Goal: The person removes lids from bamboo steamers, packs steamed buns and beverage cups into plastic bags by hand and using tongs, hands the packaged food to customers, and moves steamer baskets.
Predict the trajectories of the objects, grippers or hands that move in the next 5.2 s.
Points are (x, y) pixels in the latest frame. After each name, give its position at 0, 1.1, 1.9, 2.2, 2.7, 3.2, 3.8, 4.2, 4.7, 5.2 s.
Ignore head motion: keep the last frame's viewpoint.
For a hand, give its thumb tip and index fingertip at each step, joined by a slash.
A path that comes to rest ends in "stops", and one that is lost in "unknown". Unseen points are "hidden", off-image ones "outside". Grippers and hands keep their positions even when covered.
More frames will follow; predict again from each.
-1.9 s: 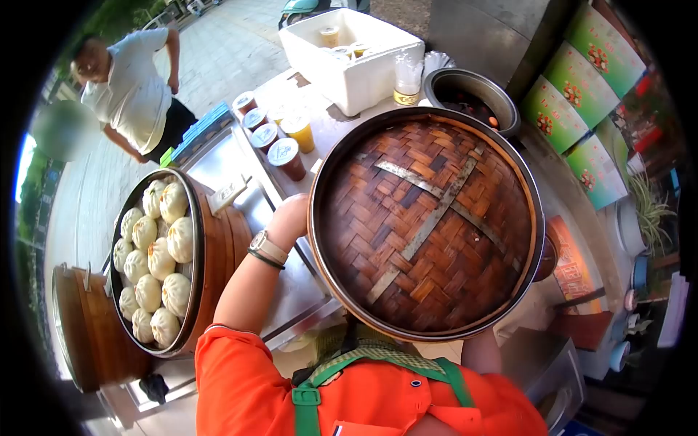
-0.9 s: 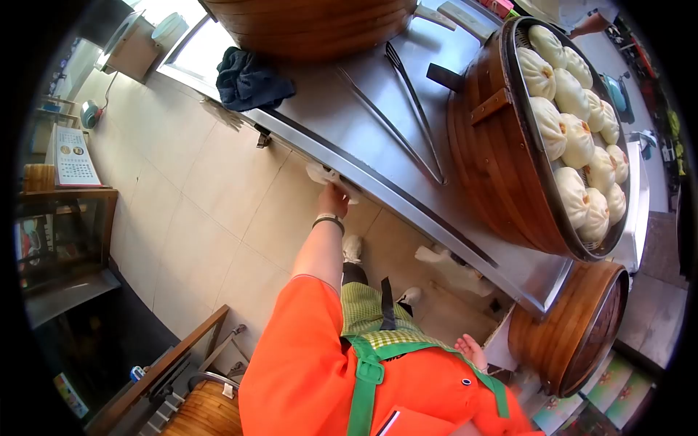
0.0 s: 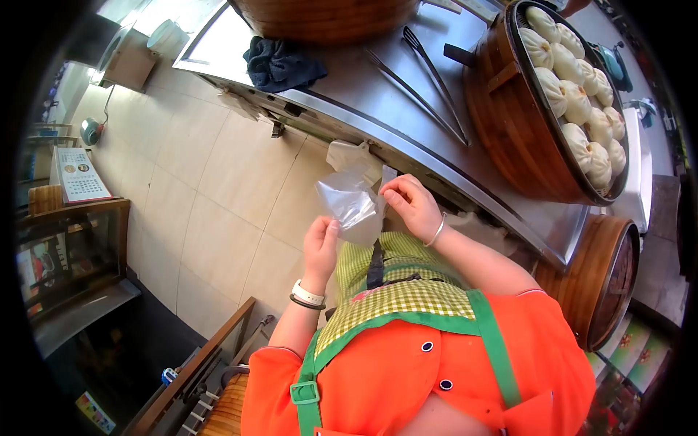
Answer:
clear plastic bag: (351, 203) (449, 209) (464, 226) (502, 217) (505, 217) (486, 225) (475, 217) (489, 217) (537, 207) (571, 227)
left hand: (335, 223)/(337, 230) (440, 218)/(444, 212) (453, 204)/(457, 210) (500, 215)/(491, 218) (503, 213)/(504, 212) (486, 239)/(483, 231) (472, 218)/(470, 226) (482, 239)/(483, 236) (483, 184)/(487, 190) (527, 207)/(524, 215)
right hand: (382, 196)/(378, 200) (465, 213)/(459, 217) (478, 227)/(485, 236) (511, 230)/(514, 229) (515, 227)/(512, 225) (499, 228)/(492, 226) (472, 242)/(485, 245) (483, 238)/(492, 242) (555, 252)/(557, 255) (529, 239)/(539, 229)

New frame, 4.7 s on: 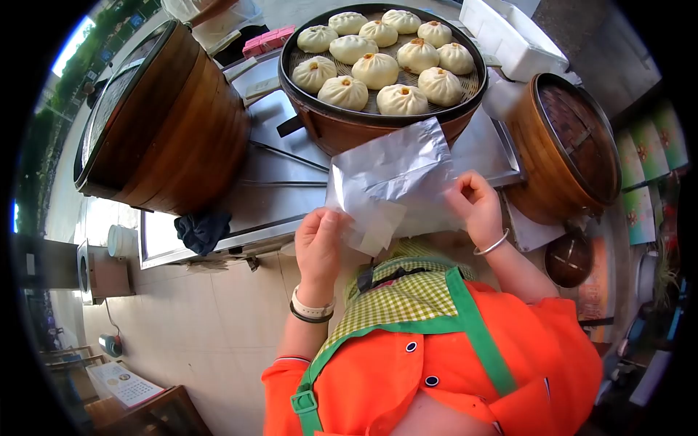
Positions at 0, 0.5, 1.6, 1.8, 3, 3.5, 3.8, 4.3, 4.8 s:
metal slotted tongs: (286, 169) (286, 169) (286, 169) (286, 169) (286, 169) (286, 169) (286, 169) (272, 158) (406, 163)
clear plastic bag: (390, 185) (440, 164) (464, 161) (459, 77) (410, 45) outside (220, 103) (215, 180) (256, 165)
white steamed bun: (418, 56) (418, 56) (418, 56) (418, 56) (403, 42) (351, 14) (203, 130) (189, 196) (256, 178)
white steamed bun: (455, 59) (455, 59) (455, 59) (455, 59) (429, 37) (376, 2) (230, 107) (204, 176) (263, 147)
left hand: (329, 217)/(342, 214) (388, 192)/(398, 196) (473, 174)/(448, 171) (466, 67)/(434, 72) (400, 14)/(393, 16) outside (170, 54)/(178, 64) (178, 155)/(182, 167) (209, 170)/(217, 173)
right hand: (447, 194)/(456, 193) (405, 213)/(410, 196) (518, 158)/(515, 141) (503, 93)/(481, 61) (455, 46)/(437, 28) outside (233, 43)/(242, 52) (303, 182)/(291, 152) (420, 211)/(429, 168)

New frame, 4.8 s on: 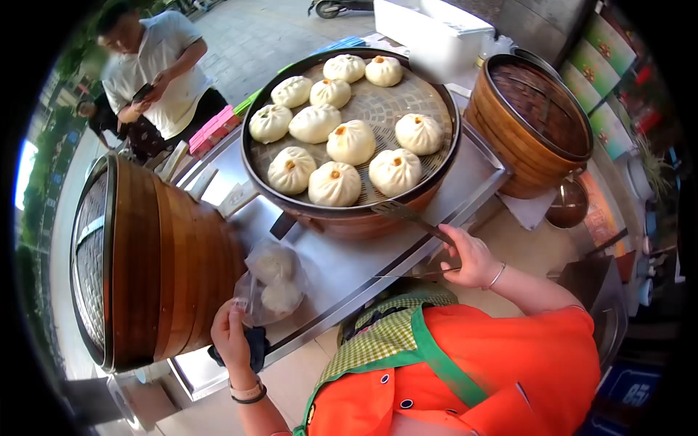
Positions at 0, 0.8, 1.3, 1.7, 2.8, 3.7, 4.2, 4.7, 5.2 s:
bamboo steamer basket with dark woven lid: (532, 118) (539, 111) (422, 68) (358, 108) (346, 106) stops
metal slotted tongs: (420, 227) (598, 116) (519, 47) (429, 21) (549, 105) (508, 128) (540, 110) (509, 158) (386, 299)
white steamed bun: (273, 264) (286, 258) (286, 258) (286, 258) hidden hidden hidden hidden hidden
white steamed bun: hidden hidden hidden (495, 109) (495, 109) (494, 108) (518, 77) (427, 150) (253, 237)
white steamed bun: hidden hidden (553, 92) (553, 92) (546, 90) (523, 116) (541, 96) (505, 218) (276, 307)
left hand: (233, 310)/(241, 307) (512, 102)/(501, 98) (382, 76)/(373, 70) (261, 181)/(258, 172) (417, 152)/(395, 146) (429, 152)/(411, 142) (426, 151)/(412, 141) (277, 299)/(246, 299) (231, 265)/(236, 253)
right hand: (448, 263)/(444, 224) (594, 141)/(599, 133) (524, 75)/(523, 61) (466, 71)/(469, 53) (555, 116)/(558, 121) (526, 137)/(531, 119) (549, 110)/(542, 117) (533, 206)/(498, 227) (342, 292)/(326, 317)

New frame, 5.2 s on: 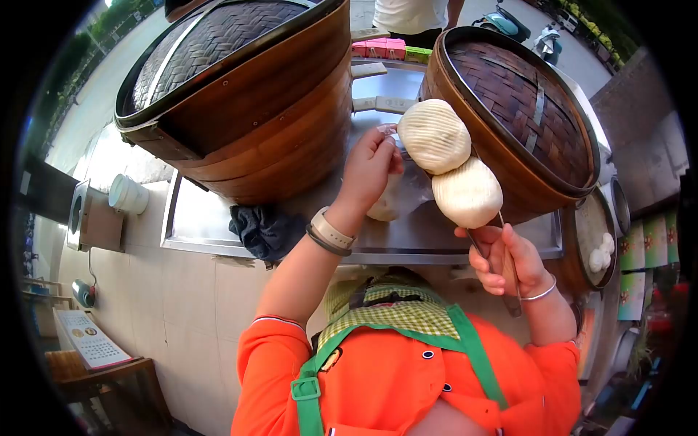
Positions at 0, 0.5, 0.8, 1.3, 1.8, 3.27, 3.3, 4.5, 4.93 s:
metal slotted tongs: (498, 256) (470, 264) (390, 221) (431, 156) (416, 106) (613, 268) (612, 269) (399, 202) (399, 202)
clear plastic bag: (395, 185) (406, 198) (376, 197) (366, 211) (363, 210) (414, 27) (415, 26) hidden hidden
white steamed bun: (434, 136) (416, 184) (394, 182) (361, 179) hidden hidden hidden hidden hidden
white steamed bun: (467, 192) (437, 202) (404, 207) (354, 214) hidden hidden hidden hidden hidden
left hand: (391, 140)/(402, 136) (418, 234)/(441, 214) (371, 230)/(365, 194) (349, 236)/(336, 202) (340, 212)/(335, 185) outside outside (356, 263)/(362, 261) (356, 299)/(359, 304)
right hand: (508, 219)/(459, 236) (459, 220)/(437, 242) (378, 232)/(384, 246) (421, 235)/(427, 205) (375, 163)/(383, 154) (589, 261)/(588, 243) (588, 264)/(586, 245) (433, 260)/(434, 229) (463, 301)/(463, 280)

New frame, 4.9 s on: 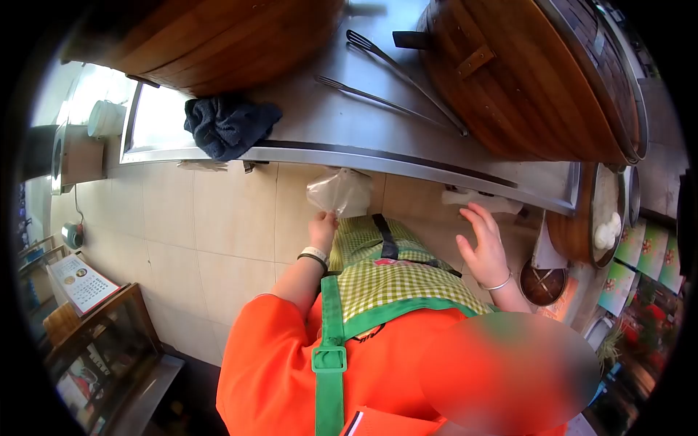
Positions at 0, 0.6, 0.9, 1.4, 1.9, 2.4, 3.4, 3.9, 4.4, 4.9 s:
clear plastic bag: (338, 193) (457, 265) (486, 253) (532, 242) (580, 306) (615, 270) (611, 285) (603, 235) (619, 224) (616, 217)
white steamed bun: (602, 237) (602, 237) (602, 237) (602, 237) (602, 237) (602, 237) (602, 237) (603, 238) (620, 223) (616, 219)
left hand: (334, 209)/(336, 216) (449, 281)/(440, 282) (474, 246)/(466, 247) (517, 250)/(513, 251) (578, 288)/(579, 276) (618, 258)/(620, 253) (622, 290)/(615, 287) (598, 244)/(605, 228) (627, 214)/(624, 216) (620, 197)/(616, 199)
right hand: (463, 237)/(468, 210) (480, 264)/(470, 261) (503, 262)/(495, 263) (520, 259)/(523, 267) (606, 299)/(602, 303) (608, 295)/(609, 293) (608, 283)/(606, 282) (608, 237)/(607, 225) (626, 223)/(621, 220) (624, 227)/(626, 218)

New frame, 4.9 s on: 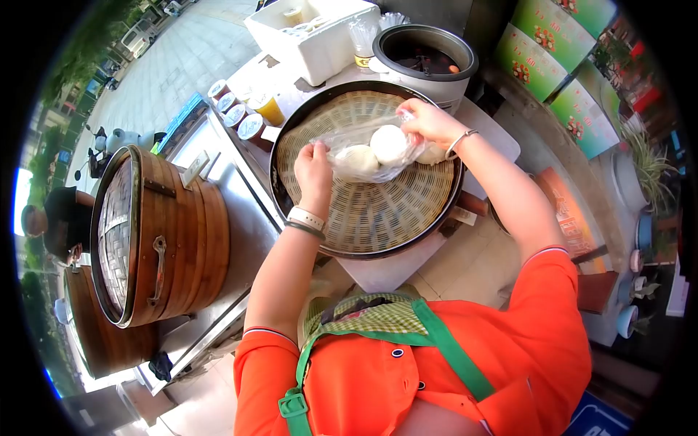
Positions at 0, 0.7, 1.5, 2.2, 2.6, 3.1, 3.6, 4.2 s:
metal slotted tongs: (177, 319) (177, 319) (177, 319) (177, 319) (168, 322) (235, 333) (448, 167) (445, 143)
clear plastic bag: (365, 150) (244, 231) (60, 262) (116, 257) hidden hidden hidden hidden
white steamed bun: (356, 162) (229, 256) (65, 276) hidden hidden hidden hidden hidden
white steamed bun: (389, 145) (262, 226) (69, 267) hidden hidden hidden hidden hidden
white steamed bun: (431, 152) (431, 152) (431, 152) (431, 152) (431, 152) (431, 152) (431, 152) (401, 85)
left hand: (321, 143)/(327, 149) (216, 179)/(234, 158) (36, 242)/(37, 238) (102, 242)/(105, 239) (77, 257)/(78, 252) (69, 303)/(71, 294) (138, 285)/(125, 272) (133, 281)/(123, 294)
right hand: (402, 129)/(398, 112) (226, 179)/(211, 164) (150, 264)/(152, 250) (192, 344)/(187, 332) (186, 329)/(177, 318) (294, 357)/(277, 345) (475, 211)/(493, 180) (459, 169)/(453, 178)

